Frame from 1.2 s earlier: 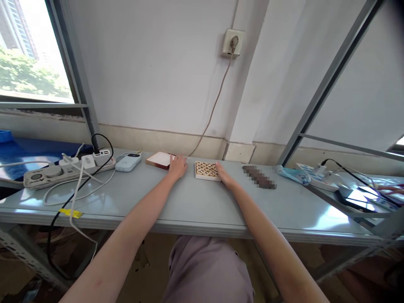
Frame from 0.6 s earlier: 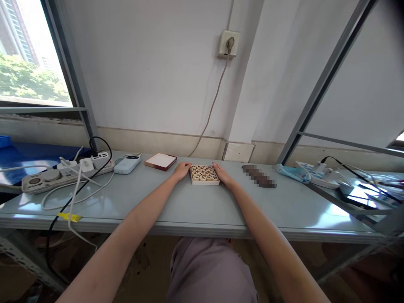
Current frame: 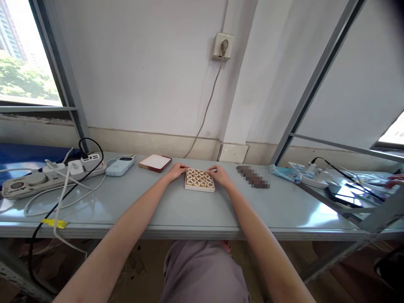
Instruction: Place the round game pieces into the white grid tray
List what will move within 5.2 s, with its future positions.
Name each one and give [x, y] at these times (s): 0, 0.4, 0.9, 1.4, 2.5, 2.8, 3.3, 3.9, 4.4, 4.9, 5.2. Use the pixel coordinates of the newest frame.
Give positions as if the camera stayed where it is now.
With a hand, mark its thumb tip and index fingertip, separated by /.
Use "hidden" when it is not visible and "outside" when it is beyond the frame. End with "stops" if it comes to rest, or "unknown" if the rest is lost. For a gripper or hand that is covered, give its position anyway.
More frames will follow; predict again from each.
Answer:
round wooden game piece: hidden hidden [206, 174] [208, 174] [216, 174] [219, 173] [219, 173] [219, 173] hidden hidden hidden
round wooden game piece: hidden hidden hidden hidden [211, 178] [224, 179] hidden hidden hidden hidden hidden
round wooden game piece: hidden hidden hidden hidden hidden hidden [210, 183] [221, 177] hidden hidden hidden
right hand: [207, 172]/[208, 172] [215, 171]/[217, 167] [206, 175]/[207, 175] [209, 176]/[213, 173] [211, 180]/[212, 178] [223, 182]/[229, 182] [210, 186]/[208, 185] [219, 179]/[222, 178] [219, 173]/[222, 168] [229, 176]/[225, 170] [233, 176]/[229, 171]

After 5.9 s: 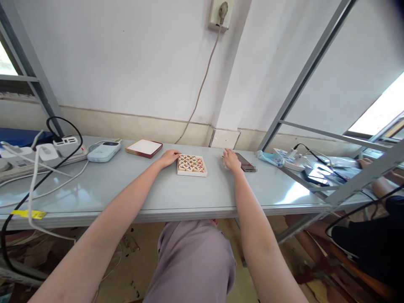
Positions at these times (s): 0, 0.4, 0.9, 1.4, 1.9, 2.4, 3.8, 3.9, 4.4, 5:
round wooden game piece: hidden hidden hidden hidden hidden [195, 157] [218, 157] hidden hidden hidden
round wooden game piece: hidden hidden hidden hidden hidden hidden hidden hidden [197, 160] [219, 159]
right hand: [224, 152]/[225, 150] [221, 159]/[219, 155] [222, 159]/[218, 154] [223, 157]/[220, 153] [199, 151]/[198, 152] [195, 158]/[190, 157] [219, 156]/[217, 158] [220, 155]/[219, 157] [199, 165]/[193, 159] [218, 157]/[221, 155]

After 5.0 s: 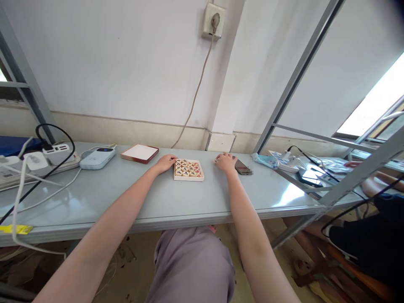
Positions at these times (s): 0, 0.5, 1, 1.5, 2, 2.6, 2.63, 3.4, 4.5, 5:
round wooden game piece: hidden [195, 167] [193, 167] [212, 164] hidden hidden hidden hidden hidden hidden
round wooden game piece: hidden hidden hidden hidden [194, 171] [221, 167] [222, 167] hidden hidden hidden
round wooden game piece: hidden hidden hidden hidden hidden hidden hidden [187, 162] [208, 158] [215, 159]
right hand: [215, 160]/[217, 159] [198, 173]/[192, 169] [195, 173]/[189, 168] [211, 164]/[214, 161] [197, 175]/[191, 171] [220, 170]/[218, 165] [221, 170]/[219, 165] [191, 166]/[186, 160] [211, 160]/[209, 160] [195, 168]/[190, 165]

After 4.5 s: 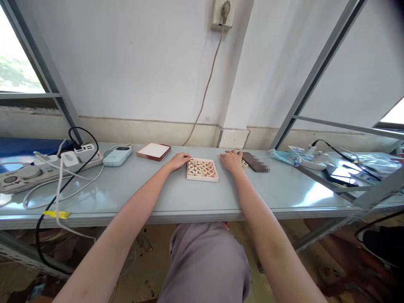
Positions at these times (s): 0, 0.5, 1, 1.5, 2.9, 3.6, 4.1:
round wooden game piece: hidden hidden [198, 165] [221, 158] hidden hidden hidden
round wooden game piece: hidden hidden hidden hidden hidden [209, 162] [230, 160]
right hand: [223, 157]/[221, 157] [206, 165]/[202, 162] [201, 169]/[195, 164] [222, 159]/[221, 157] [231, 159]/[229, 158] [212, 166]/[211, 161] [231, 162]/[229, 160]

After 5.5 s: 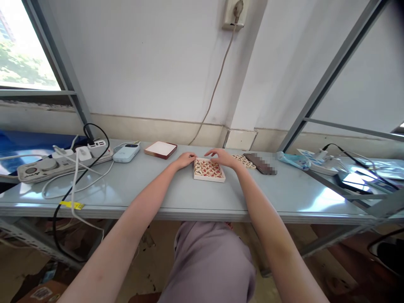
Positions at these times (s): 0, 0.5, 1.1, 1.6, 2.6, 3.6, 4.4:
round wooden game piece: hidden hidden [200, 162] [214, 154] hidden hidden hidden
round wooden game piece: hidden hidden hidden hidden [200, 171] [235, 165] hidden
right hand: [214, 160]/[207, 157] [210, 159]/[210, 156] [208, 167]/[203, 163] [213, 157]/[212, 154] [204, 177]/[197, 172] [235, 168]/[232, 165] [233, 165]/[233, 161]

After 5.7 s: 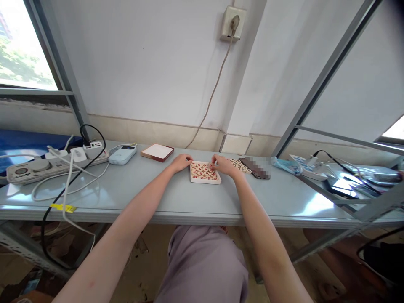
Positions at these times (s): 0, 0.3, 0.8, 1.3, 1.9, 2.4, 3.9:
round wooden game piece: hidden hidden hidden [210, 168] [217, 160] [223, 162] hidden
right hand: [211, 167]/[212, 164] [215, 159]/[216, 158] [220, 162]/[220, 162] [209, 167]/[209, 168] [216, 161]/[217, 159] [224, 162]/[225, 163] [224, 161]/[224, 159]

